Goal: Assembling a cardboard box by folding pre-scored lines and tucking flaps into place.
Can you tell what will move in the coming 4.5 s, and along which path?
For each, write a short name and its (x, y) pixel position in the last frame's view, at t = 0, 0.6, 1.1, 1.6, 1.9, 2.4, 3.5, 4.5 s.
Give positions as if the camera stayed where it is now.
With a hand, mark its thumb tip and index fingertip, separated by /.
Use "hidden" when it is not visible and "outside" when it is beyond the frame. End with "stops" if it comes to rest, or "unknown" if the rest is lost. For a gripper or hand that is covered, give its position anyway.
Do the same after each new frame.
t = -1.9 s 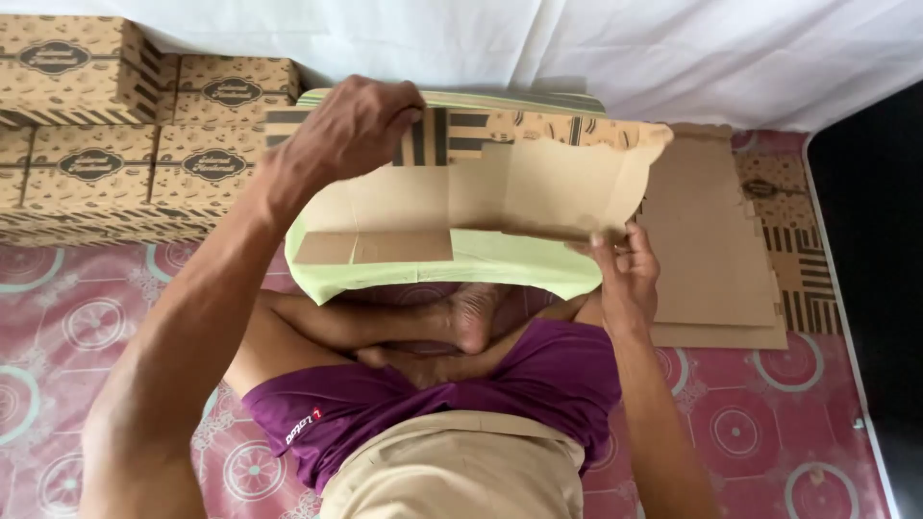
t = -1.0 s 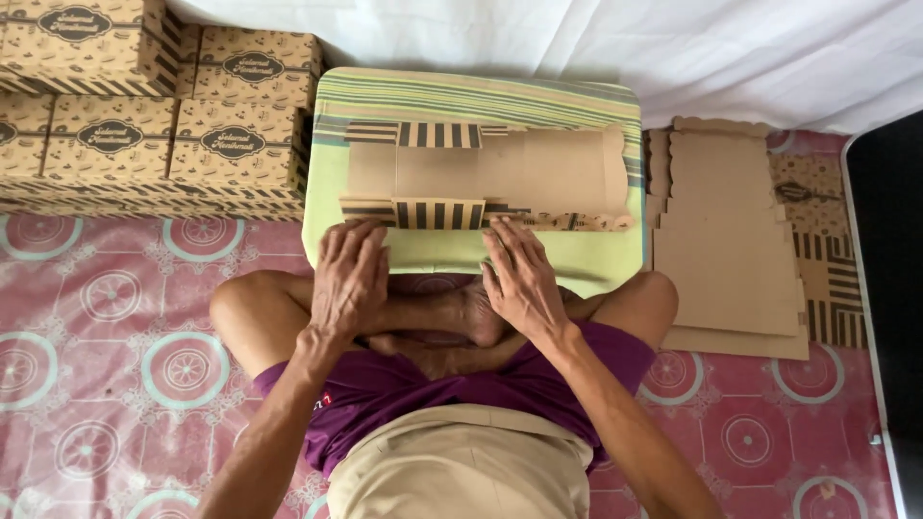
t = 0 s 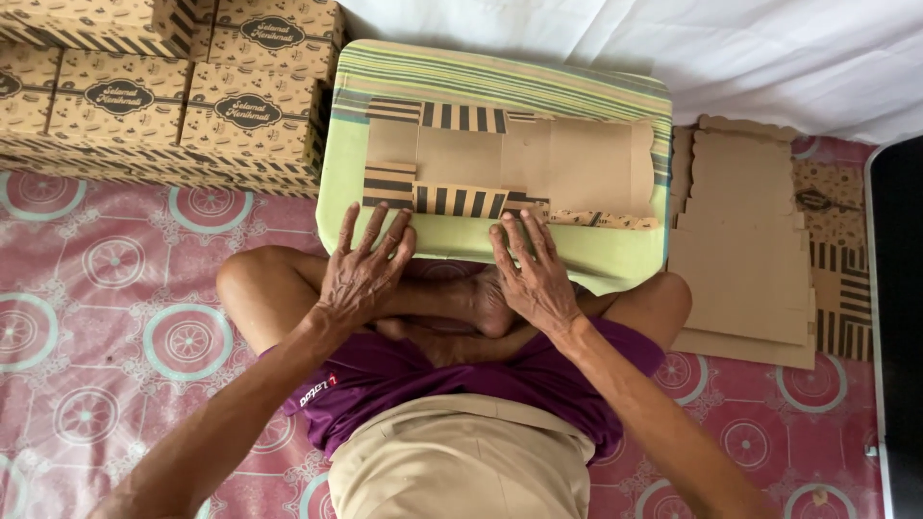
left hand: (394, 245)/(410, 227) (389, 245)/(376, 219) (413, 251)/(414, 223) (400, 243)/(391, 214) (404, 243)/(391, 217) (412, 259)/(407, 221) (421, 132)/(414, 111) (429, 85)/(416, 67)
right hand: (501, 254)/(491, 225) (501, 265)/(509, 228) (492, 274)/(498, 226) (494, 276)/(500, 226) (490, 274)/(512, 224) (495, 282)/(502, 222) (521, 138)/(522, 100) (520, 142)/(513, 131)

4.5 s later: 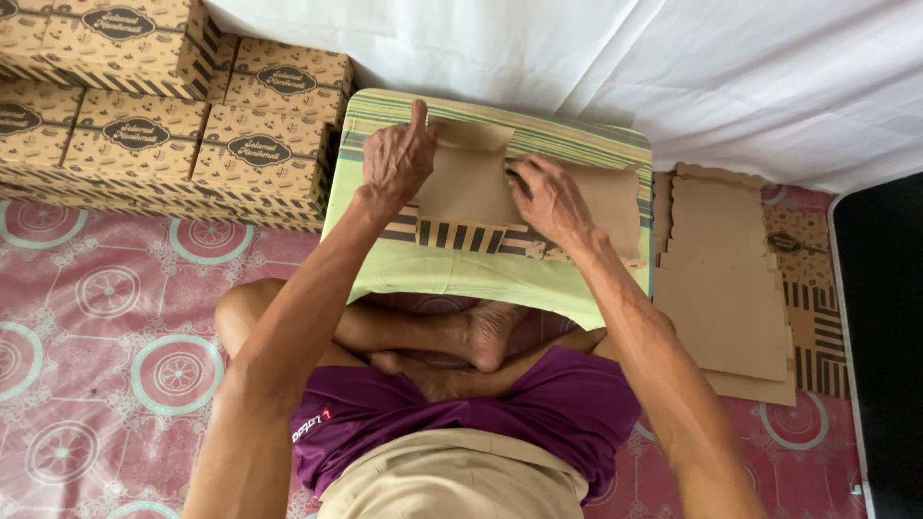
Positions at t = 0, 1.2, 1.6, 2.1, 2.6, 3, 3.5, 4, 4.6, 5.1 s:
left hand: (432, 130)/(420, 114) (411, 157)/(390, 129) (417, 164)/(392, 136) (426, 167)/(419, 140) (420, 164)/(404, 137) (425, 171)/(423, 143) (416, 165)/(402, 137) (432, 166)/(417, 133) stops
right hand: (514, 182)/(507, 172) (495, 185)/(512, 158) (488, 189)/(511, 162) (492, 193)/(502, 176) (496, 195)/(503, 180) (493, 195)/(497, 176) (491, 192)/(521, 157) (494, 190)/(518, 155) (591, 226)/(607, 198) (640, 259)/(656, 249)

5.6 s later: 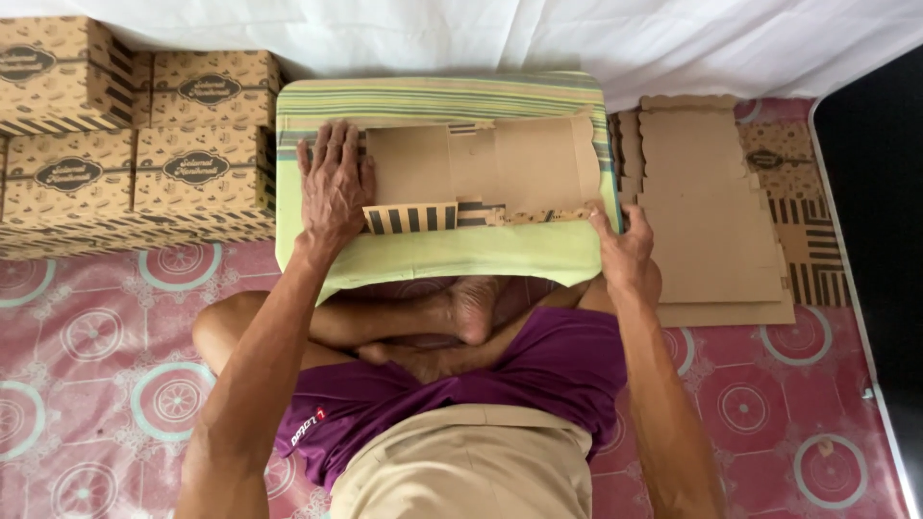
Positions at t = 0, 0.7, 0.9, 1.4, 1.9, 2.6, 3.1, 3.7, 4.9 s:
printed brown cardboard box blank: (459, 174) (456, 177) (455, 176) (453, 179) (454, 177) (452, 180) (449, 178) (450, 184) (425, 137)
left hand: (369, 158)/(354, 128) (372, 165)/(361, 130) (369, 163)/(360, 131) (368, 162)/(357, 131) (369, 160)/(359, 130) (368, 161)/(357, 133) (362, 149)/(353, 114) (353, 158)/(356, 163) (353, 214)/(343, 216)
right hand: (592, 210)/(609, 210) (606, 122)/(617, 113) (586, 119)/(583, 107) (577, 117)/(596, 117) (575, 116)/(590, 121) (589, 125)/(614, 120) (574, 230)/(587, 197) (592, 196)/(585, 170) (469, 1)/(470, 2)

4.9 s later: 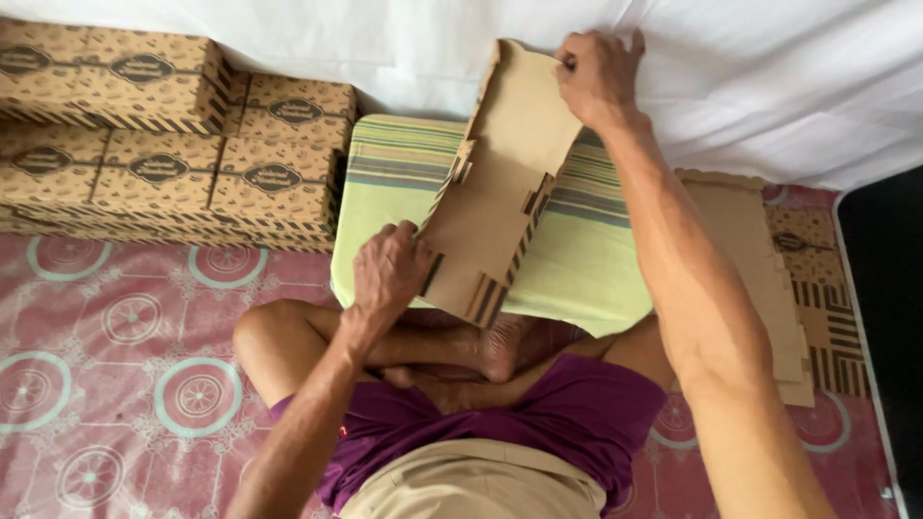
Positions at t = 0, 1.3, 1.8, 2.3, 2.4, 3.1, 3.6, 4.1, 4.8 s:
printed brown cardboard box blank: (498, 180) (506, 182) (503, 182) (503, 173) (505, 170) (504, 165) stops
left hand: (420, 241)/(410, 241) (448, 281)/(452, 244) (414, 300)/(431, 234) (435, 251)/(436, 207) (437, 239)/(438, 197) (470, 267)/(469, 257) (474, 264)/(474, 213) (479, 227)/(450, 213) (465, 234)/(444, 221)
right hand: (558, 66)/(560, 68) (534, 265)/(529, 254) (500, 321)/(513, 258) (519, 280)/(540, 236) (525, 272)/(533, 233) (566, 247)/(562, 235) (501, 259)/(498, 249) (488, 260)/(499, 256) (482, 238)/(492, 247)

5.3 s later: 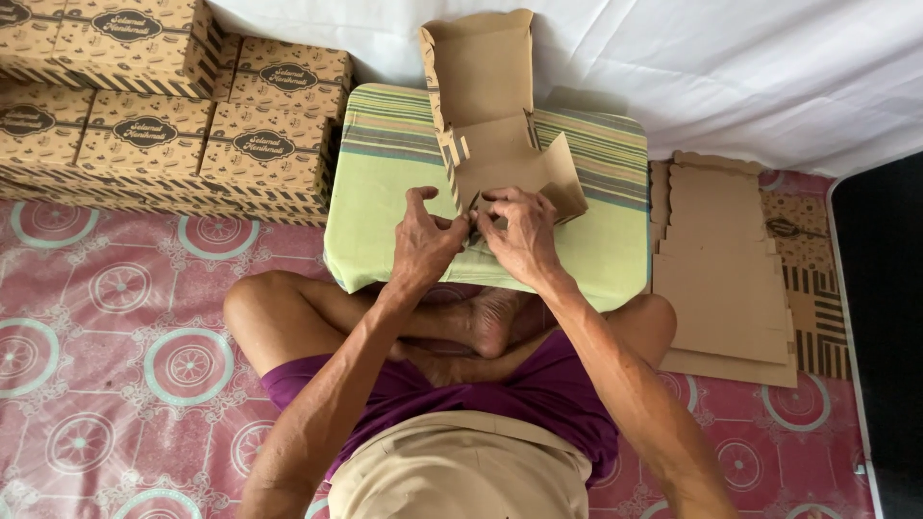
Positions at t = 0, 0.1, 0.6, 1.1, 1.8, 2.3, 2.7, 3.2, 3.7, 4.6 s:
left hand: (461, 219)/(436, 197) (459, 221)/(438, 197) (450, 229)/(433, 198) (455, 222)/(439, 207) (463, 222)/(447, 212) (455, 219)/(452, 235) (455, 218)/(458, 236) (455, 215)/(457, 238) (457, 218)/(455, 235) (467, 227)/(468, 239)

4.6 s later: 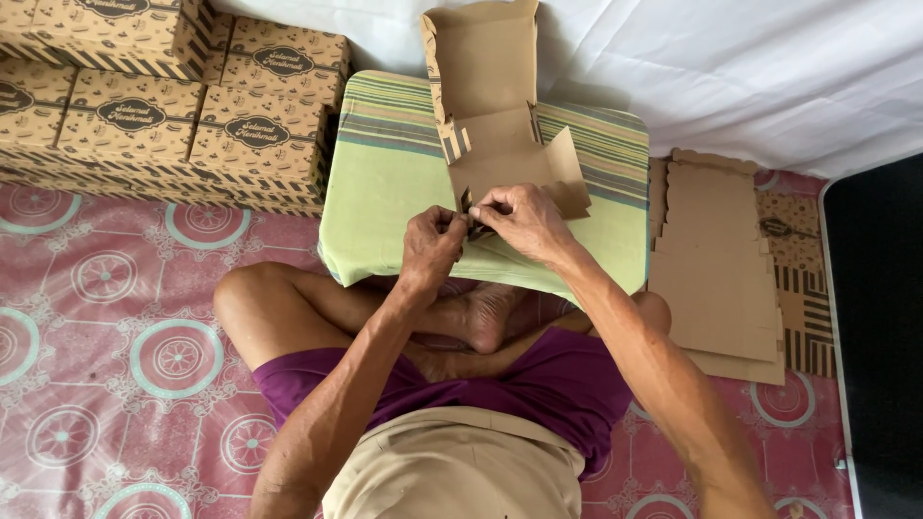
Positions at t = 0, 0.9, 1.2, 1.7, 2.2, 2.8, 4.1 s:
left hand: (466, 220)/(467, 233) (466, 218)/(468, 233) (465, 220)/(466, 231) (466, 219)/(466, 232) (465, 220)/(464, 232) (483, 230)/(460, 240) (468, 214)/(459, 225)

